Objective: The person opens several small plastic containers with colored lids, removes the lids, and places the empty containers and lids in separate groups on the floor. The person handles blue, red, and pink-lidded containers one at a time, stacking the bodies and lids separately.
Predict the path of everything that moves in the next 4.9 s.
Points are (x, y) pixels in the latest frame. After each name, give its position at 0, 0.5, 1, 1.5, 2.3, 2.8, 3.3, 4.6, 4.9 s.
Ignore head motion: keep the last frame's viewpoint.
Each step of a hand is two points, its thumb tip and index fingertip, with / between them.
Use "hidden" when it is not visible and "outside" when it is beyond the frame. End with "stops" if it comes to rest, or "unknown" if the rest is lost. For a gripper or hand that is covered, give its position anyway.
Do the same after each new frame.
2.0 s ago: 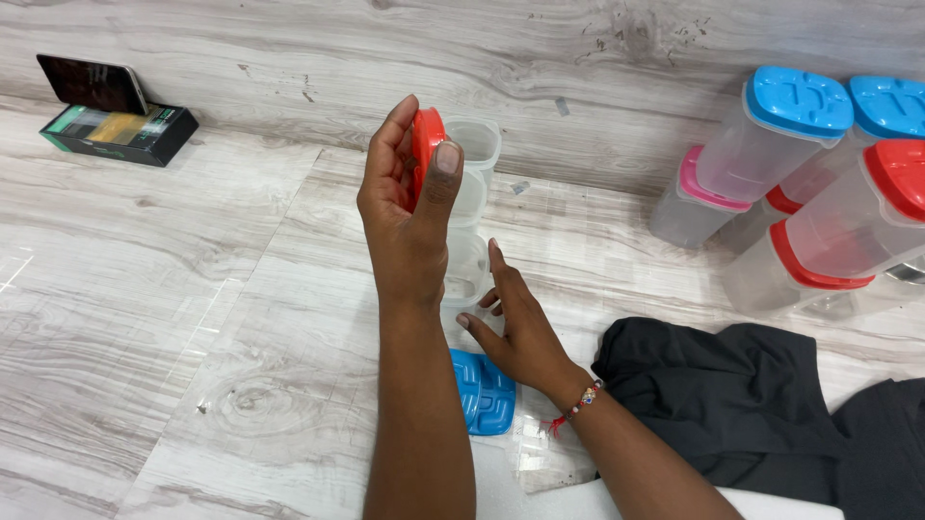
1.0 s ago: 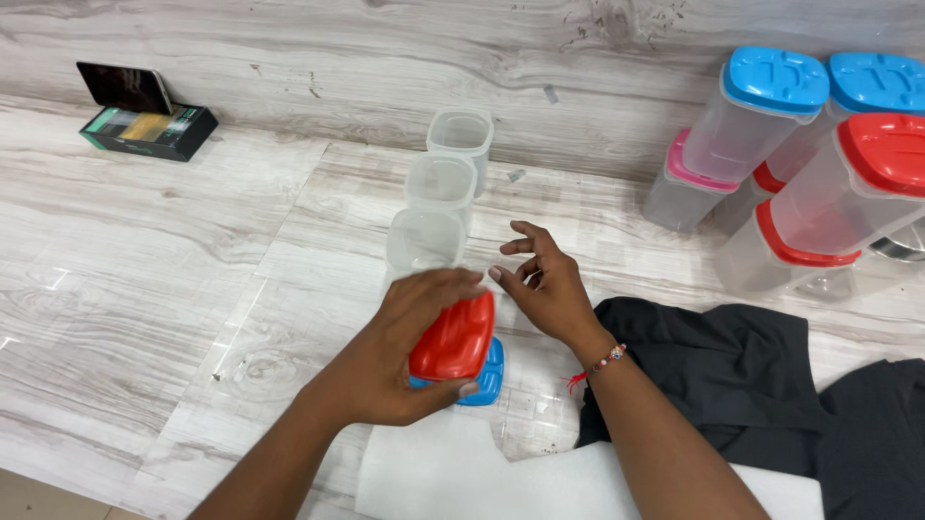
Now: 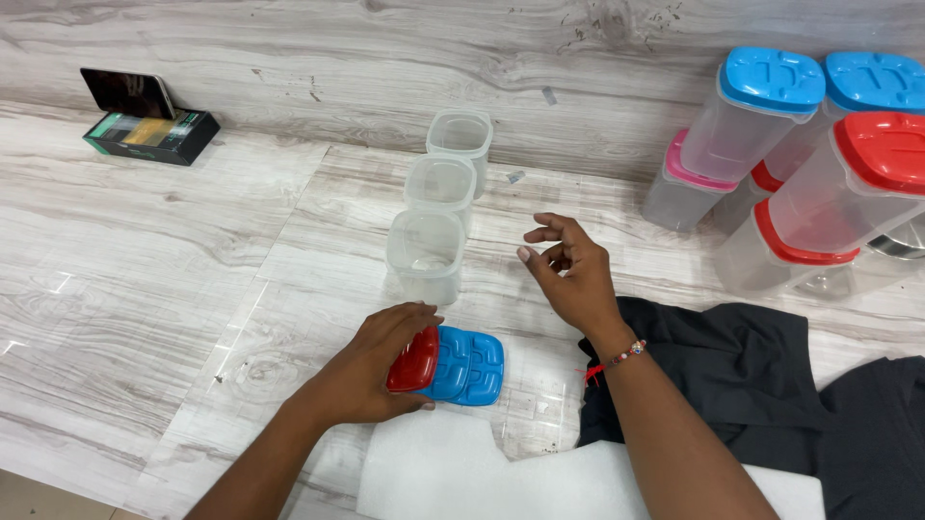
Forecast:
red plastic lid: (885, 150) (885, 150) (885, 150) (885, 150) (737, 156) (601, 222) (586, 261) (595, 274) (596, 276)
clear plastic container: (830, 201) (830, 201) (830, 201) (830, 201) (691, 227) (628, 269) (621, 286) (639, 270) (643, 273)
left hand: (427, 416)/(442, 317) (424, 410)/(444, 316) (520, 374)/(527, 288) (717, 227)/(696, 183) (698, 228)/(649, 127) (624, 237)/(613, 152) (614, 182)/(600, 208) (588, 162)/(597, 203) (588, 163)/(598, 202)
right hand: (523, 252)/(536, 218) (539, 242)/(550, 216) (589, 209)/(597, 192) (894, 193)/outside (652, 225)/(801, 144) (587, 300)/(629, 177) (588, 331)/(598, 210) (588, 324)/(605, 212) (596, 324)/(611, 210)

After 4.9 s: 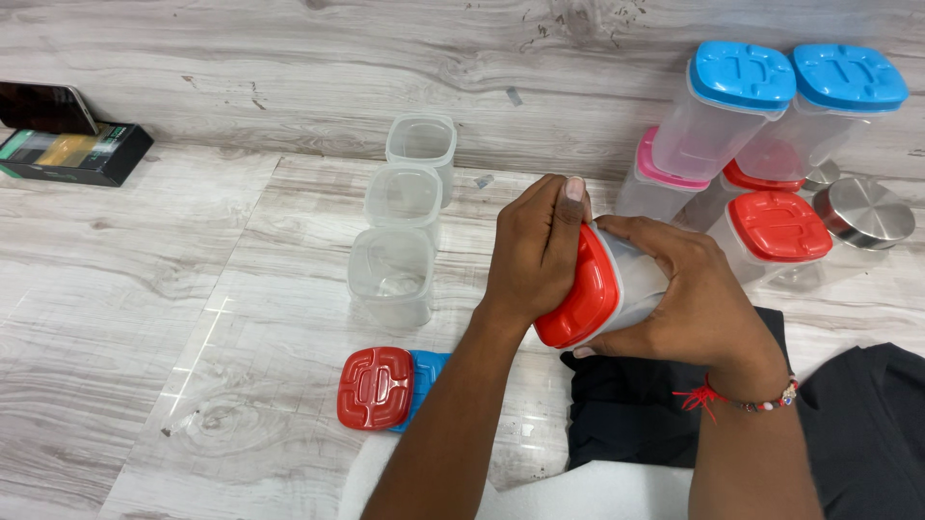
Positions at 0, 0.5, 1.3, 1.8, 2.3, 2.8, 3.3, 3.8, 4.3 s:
red plastic lid: (581, 289) (578, 286) (568, 286) (559, 275) (565, 284) (567, 284) (598, 224) (605, 253) (428, 359)
clear plastic container: (627, 283) (624, 281) (613, 279) (610, 270) (613, 262) (619, 266) (647, 245) (680, 218) (665, 231)
left hand: (574, 181)/(584, 219) (574, 179)/(593, 211) (566, 182)/(572, 228) (545, 172)/(558, 217) (584, 182)/(554, 219) (583, 184)/(557, 229) (634, 230)/(610, 188) (525, 211)/(635, 214) (402, 393)/(445, 305)
right hand: (589, 348)/(597, 226) (581, 350)/(593, 227) (576, 342)/(585, 234) (579, 339)/(590, 231) (579, 322)/(601, 210) (578, 298)/(602, 211) (610, 254)/(651, 196) (643, 226)/(680, 176) (627, 236)/(670, 183)

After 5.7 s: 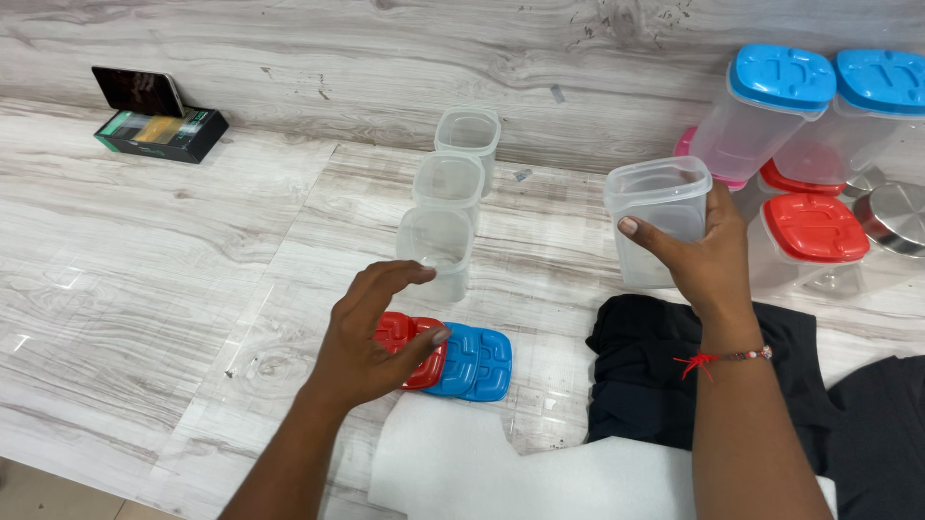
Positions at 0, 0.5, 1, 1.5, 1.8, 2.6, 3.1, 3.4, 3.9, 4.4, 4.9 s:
clear plastic container: (659, 220) (603, 226) (554, 223) (512, 148) (508, 145) (545, 126) stops
clear container with red lid: (792, 246) (792, 246) (792, 246) (792, 246) (792, 246) (792, 246) (807, 239) (803, 237) (783, 236) (717, 208) (792, 213)
left hand: (449, 333)/(431, 273) (618, 177)/(610, 138) (478, 131)/(477, 130) (357, 117)/(377, 125) (350, 119)/(374, 126) (485, 122)/(497, 131) (593, 145)/(590, 152) (590, 145)/(587, 151) (587, 145)/(585, 150) (648, 184)/(630, 167) (642, 185)/(622, 164)
right hand: (621, 225)/(669, 174) (580, 258)/(619, 197) (537, 261)/(582, 207) (500, 179)/(558, 141) (496, 175)/(556, 138) (860, 187)/(859, 198) (765, 234)/(851, 210) (762, 241)/(847, 216) (754, 241)/(859, 198) (701, 232)/(774, 174) (754, 225)/(852, 203)

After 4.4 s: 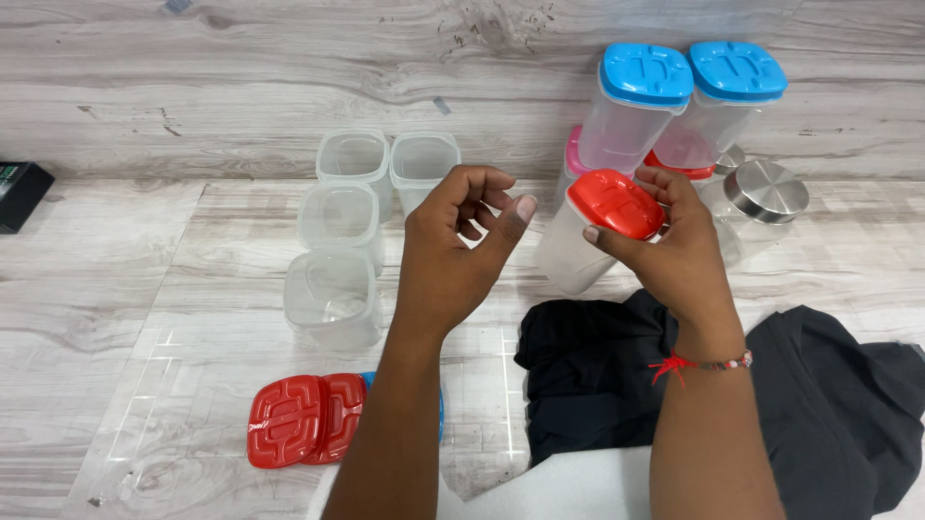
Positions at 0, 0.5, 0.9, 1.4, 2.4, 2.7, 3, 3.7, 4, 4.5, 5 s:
blue plastic lid: (646, 74) (646, 74) (646, 74) (642, 80) (568, 205) (530, 220) (535, 225) (490, 280) (473, 285) (480, 286) (422, 215)
clear plastic container: (620, 133) (620, 133) (620, 133) (626, 156) (596, 281) (570, 275) (570, 270) (526, 290) (502, 285) (509, 282) (492, 254)
clear container with red lid: (598, 228) (663, 222) (646, 225) stops
left hand: (530, 204)/(511, 186) (526, 206)/(503, 184) (496, 206)/(466, 190) (414, 168)/(442, 179) (468, 195)/(438, 186) (533, 248)/(506, 164) (569, 256)/(516, 164) (460, 177)/(458, 227) (436, 174)/(448, 224) (428, 176)/(458, 225) (329, 175)/(373, 222)
right hand: (589, 235)/(642, 171) (633, 217)/(706, 188) (576, 143)/(685, 118) (595, 151)/(678, 118) (641, 262)/(596, 194) (597, 270)/(568, 178) (522, 317)/(532, 177) (489, 353)/(475, 216) (474, 347)/(463, 226) (487, 342)/(472, 226) (489, 312)/(498, 202)

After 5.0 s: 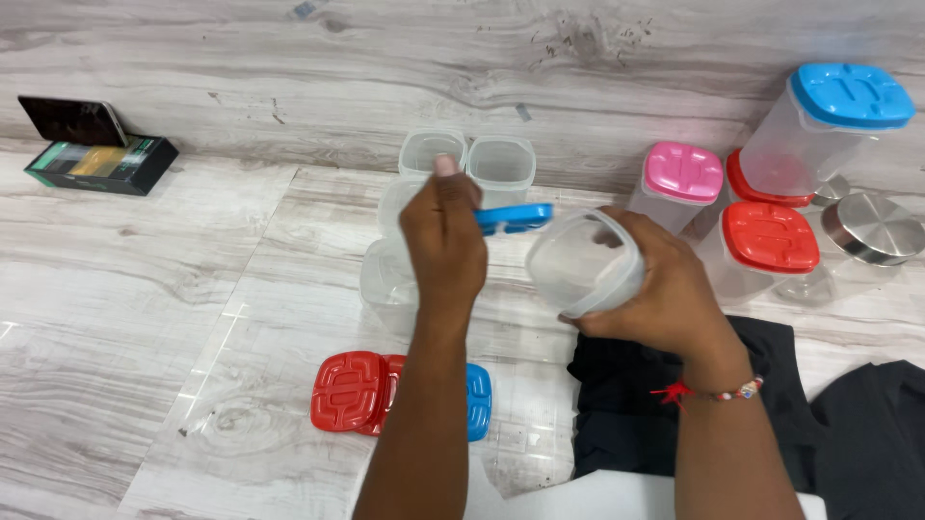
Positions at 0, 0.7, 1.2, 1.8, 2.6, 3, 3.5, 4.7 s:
blue plastic lid: (512, 218) (553, 194) (565, 204) (450, 188) (403, 185) (458, 195) (517, 237) (350, 385)
clear plastic container: (585, 264) (592, 279) (598, 268) (539, 280) (489, 242) stops
left hand: (444, 173)/(473, 220) (594, 221)/(577, 200) (569, 240)/(577, 194) (388, 174)/(388, 135) (336, 179)/(341, 143) (401, 171)/(406, 143) (503, 204)/(488, 174) (352, 445)/(357, 329)
right hand: (573, 322)/(595, 214) (581, 332)/(594, 224) (570, 333)/(596, 215) (528, 322)/(548, 234) (505, 285)/(540, 222) (529, 262)/(543, 227) (567, 256)/(563, 224) (566, 297)/(558, 261)

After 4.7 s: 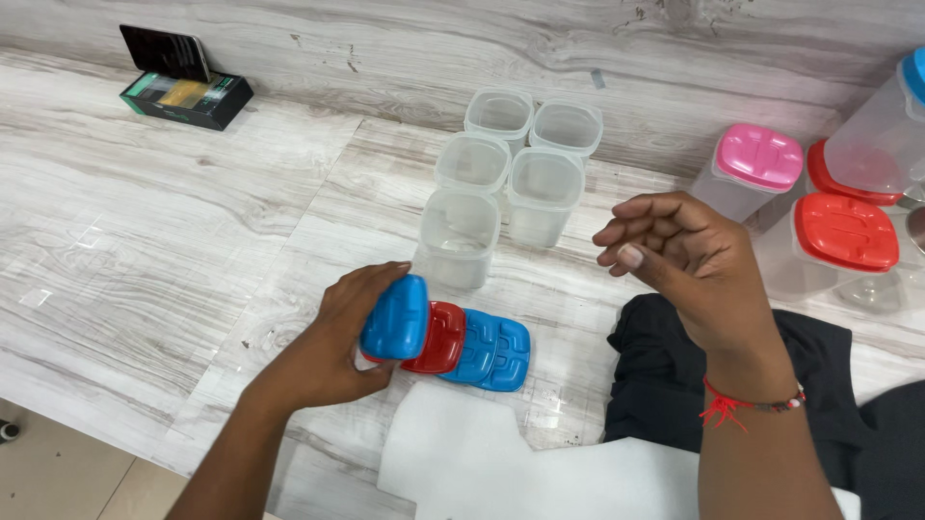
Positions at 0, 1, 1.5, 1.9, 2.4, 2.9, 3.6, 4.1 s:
blue plastic lid: (396, 318) (368, 325) (366, 325) (363, 329) (371, 331) stops
clear container with red lid: (818, 250) (818, 250) (818, 250) (818, 250) (818, 250) (818, 250) (844, 241) (826, 241)
left hand: (392, 374)/(407, 266) (356, 370)/(382, 282) (361, 369)/(382, 281) (362, 366)/(382, 278) (542, 225)/(528, 140) (798, 262)/(797, 213) (770, 223)/(764, 180) (765, 221)/(757, 180)
right hand: (624, 251)/(619, 214) (620, 245)/(618, 210) (622, 244)/(620, 210) (623, 243)/(621, 208) (697, 212)/(702, 183) (917, 183)/(924, 195) (805, 230)/(896, 211) (793, 227)/(891, 211)

